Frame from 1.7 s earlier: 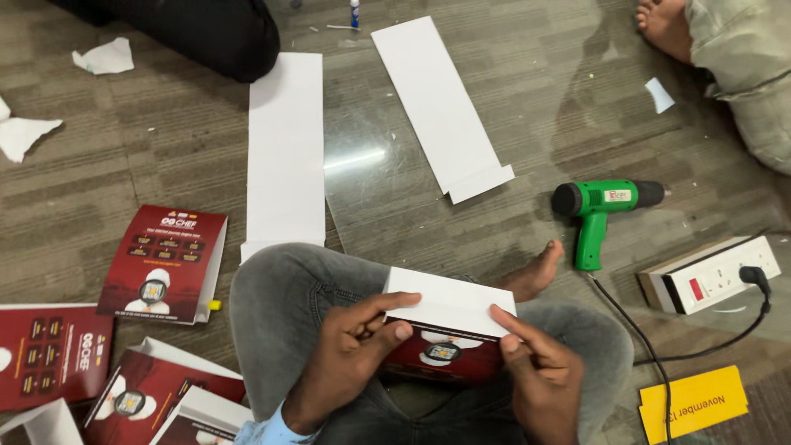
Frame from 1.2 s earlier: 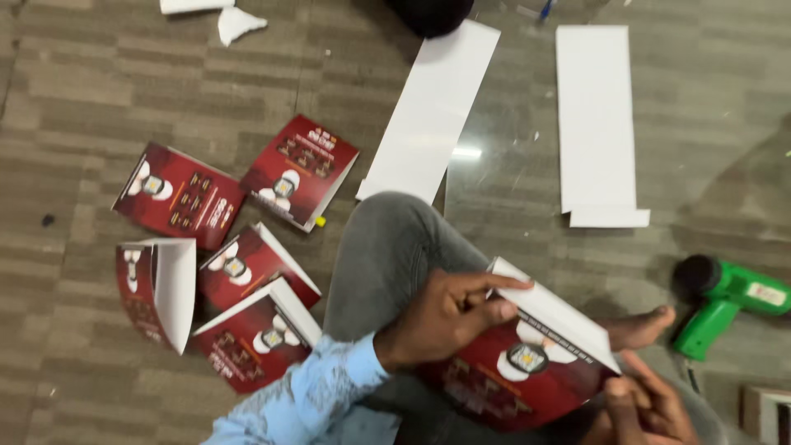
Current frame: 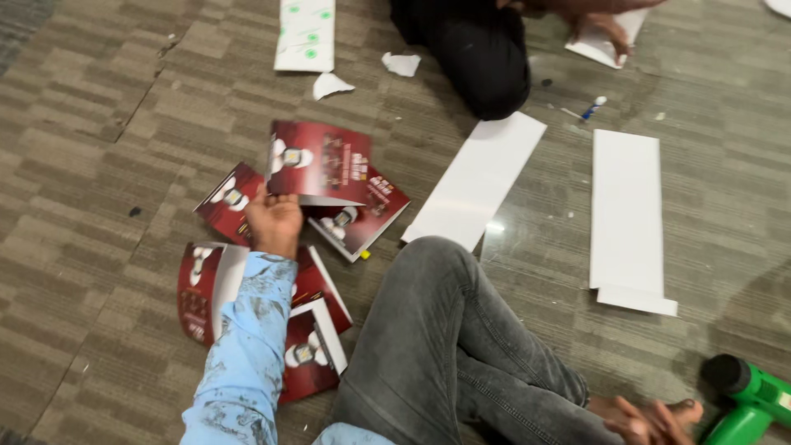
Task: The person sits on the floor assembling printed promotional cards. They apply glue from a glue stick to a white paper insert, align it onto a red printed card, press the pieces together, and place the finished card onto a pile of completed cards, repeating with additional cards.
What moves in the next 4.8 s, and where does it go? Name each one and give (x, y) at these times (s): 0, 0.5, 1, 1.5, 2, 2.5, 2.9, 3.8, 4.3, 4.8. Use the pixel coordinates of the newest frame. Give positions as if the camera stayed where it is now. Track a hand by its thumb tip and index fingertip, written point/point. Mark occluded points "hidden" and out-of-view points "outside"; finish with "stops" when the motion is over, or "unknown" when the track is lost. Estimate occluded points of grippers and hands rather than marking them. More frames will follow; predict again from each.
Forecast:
red printed tent card with white back: (319, 163) (306, 152) stops
red printed tent card with white back: (628, 220) (628, 220) (637, 219) (650, 236) (652, 313) (651, 358) (704, 318) (669, 285) stops
long white card sheet with folded flap: (477, 183) (477, 183) (477, 183) (477, 183) (477, 183) (477, 183) (477, 183) (533, 202) (591, 320) (588, 352)
left hand: (255, 171)/(256, 159) (361, 175)/(376, 170) (620, 309)/(640, 278) (654, 293)/(655, 286) (607, 355)/(618, 354) (625, 433)/(638, 420) (520, 221)/(510, 184) (535, 215)/(528, 219) (572, 323)/(572, 323) (568, 364)/(570, 360)
right hand: (633, 404)/(654, 384) (595, 406)/(605, 389) (562, 406)/(574, 393) (541, 408)/(556, 391) (549, 398)/(610, 376) (561, 397)/(610, 386) (673, 341)/(694, 335) (602, 319)/(599, 303) (695, 398)/(701, 388) (656, 405)/(732, 404)

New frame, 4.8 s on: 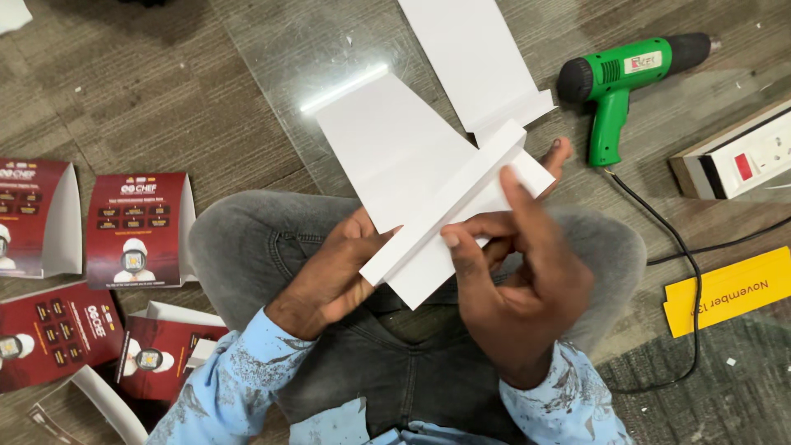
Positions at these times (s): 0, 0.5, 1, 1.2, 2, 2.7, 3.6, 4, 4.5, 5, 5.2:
red printed tent card with white back: (472, 56) (472, 56) (445, 9) (448, 15) (397, 198) (342, 303) (348, 276) (331, 273) (352, 249) (390, 254) (394, 246)
long white card sheet with folded flap: (420, 185) (332, 119) (266, 65) stops
left hand: (398, 224)/(411, 207) (311, 137)/(317, 125) (379, 111)/(361, 61) (425, 171)/(439, 102) (343, 257)/(332, 254) (322, 250)/(322, 228) (340, 273)/(317, 228) (337, 265)/(315, 244) (367, 257)/(348, 189) (396, 246)/(388, 150) (395, 251)/(365, 141)
right hand: (452, 226)/(502, 174) (406, 238)/(405, 219) (517, 92)/(524, 56) (499, 94)/(498, 93) (553, 153)/(506, 161) (419, 295)/(406, 281) (381, 329)/(345, 306) (360, 304)/(356, 253) (400, 247)/(386, 217) (431, 241)/(423, 214) (444, 236)/(438, 212)

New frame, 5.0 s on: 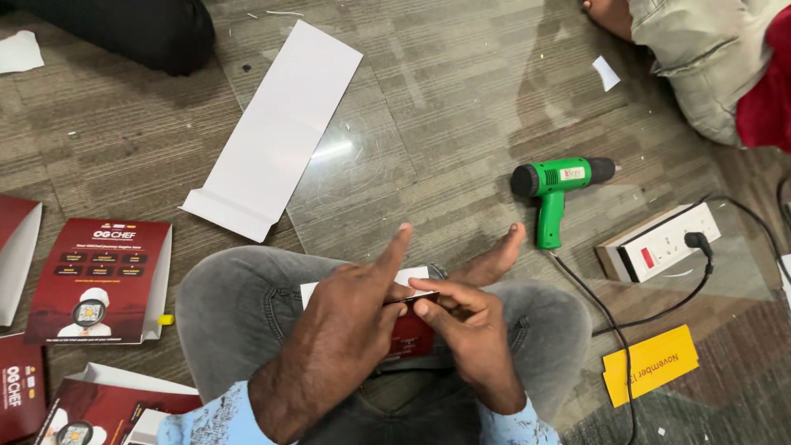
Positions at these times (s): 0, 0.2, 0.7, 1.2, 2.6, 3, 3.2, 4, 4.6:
red printed tent card with white back: (398, 315) (403, 308) (419, 311) (424, 308) (412, 317) (399, 302) (395, 307) (410, 293) (410, 291)
left hand: (400, 309)/(404, 226) (403, 313)/(394, 218) (386, 310)/(364, 249) (380, 310)/(383, 294) (371, 313)/(369, 290) (375, 298)/(374, 279) (364, 301)/(367, 291) (399, 310)/(397, 295) (400, 307)/(399, 292)
right hand: (421, 307)/(414, 282) (432, 303)/(428, 281) (482, 299)/(478, 275) (474, 309)/(492, 260) (473, 315)/(470, 295) (457, 317)/(454, 303) (456, 323)/(453, 310) (461, 300)/(462, 286) (462, 294)/(464, 279)

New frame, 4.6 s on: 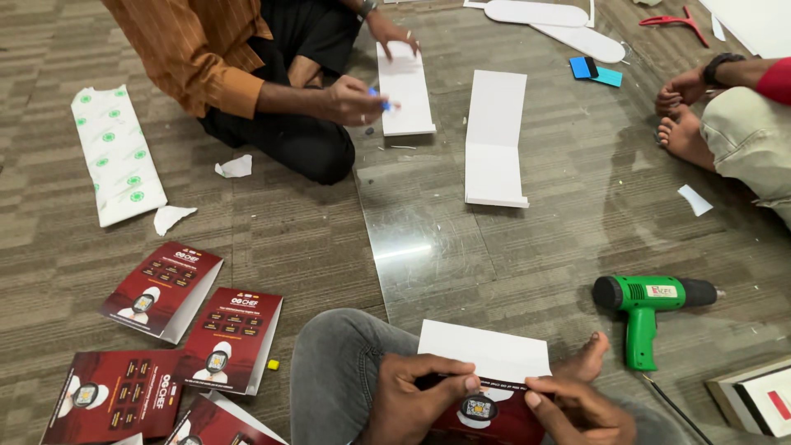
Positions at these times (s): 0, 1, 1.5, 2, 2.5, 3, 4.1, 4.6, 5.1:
red printed tent card with white back: (482, 377) (498, 381) (505, 389) (505, 396) (506, 389) (486, 385) (476, 364) stops
left hand: (473, 382)/(472, 370) (490, 409)/(481, 358) (467, 392)/(472, 366) (460, 384)/(464, 372) (458, 387)/(464, 364) (451, 395)/(455, 380) (469, 376)/(466, 360) (470, 380)/(465, 362) (471, 390)/(467, 368)
right hand: (534, 396)/(537, 380) (525, 422)/(530, 379) (541, 402)/(536, 373) (540, 403)/(533, 377) (537, 404)/(532, 382) (515, 410)/(512, 393) (501, 392)/(510, 364) (521, 388)/(521, 374) (549, 408)/(544, 377)

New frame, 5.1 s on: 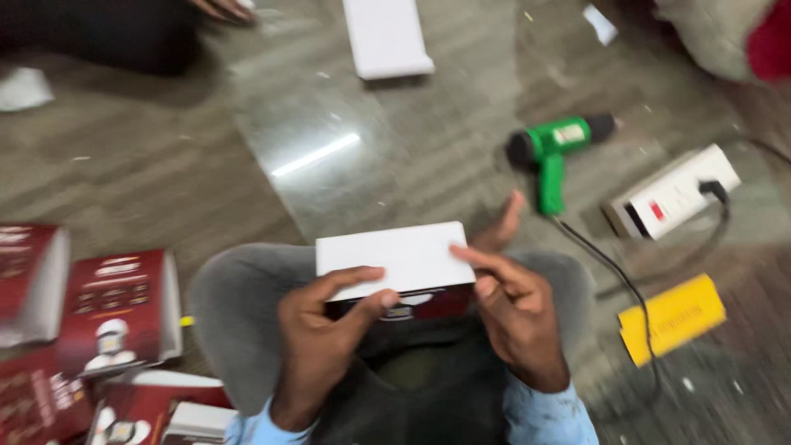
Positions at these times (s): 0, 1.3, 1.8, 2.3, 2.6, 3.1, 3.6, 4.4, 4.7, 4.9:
red printed tent card with white back: (395, 272) (415, 280) (417, 263) (388, 265) (383, 263) (380, 263) (373, 262) (388, 269) (390, 275) (389, 278)
left hand: (390, 302)/(383, 279) (383, 299)/(388, 252) (369, 287)/(367, 234) (371, 243)/(386, 232) (376, 245)/(386, 230) (368, 245)/(377, 234) (362, 243)/(370, 234) (350, 240)/(357, 235) (352, 247)/(358, 244) (347, 253)/(352, 250)
right hand: (471, 292)/(463, 261) (443, 294)/(456, 234) (439, 278)/(456, 222) (423, 294)/(436, 242) (416, 302)/(431, 246) (410, 295)/(429, 238) (419, 293)/(424, 254) (457, 278)/(458, 265) stops

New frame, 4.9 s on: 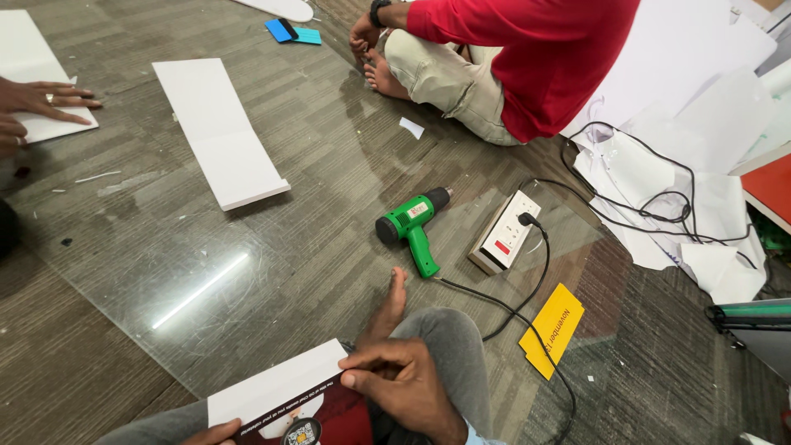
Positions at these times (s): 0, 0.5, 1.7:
red printed tent card with white back: (289, 403) (51, 401) hidden
left hand: (240, 394)/(247, 387) outside (334, 328)/(311, 288)
right hand: (352, 381)/(347, 366) (401, 270)/(378, 289) (381, 331)/(376, 314)

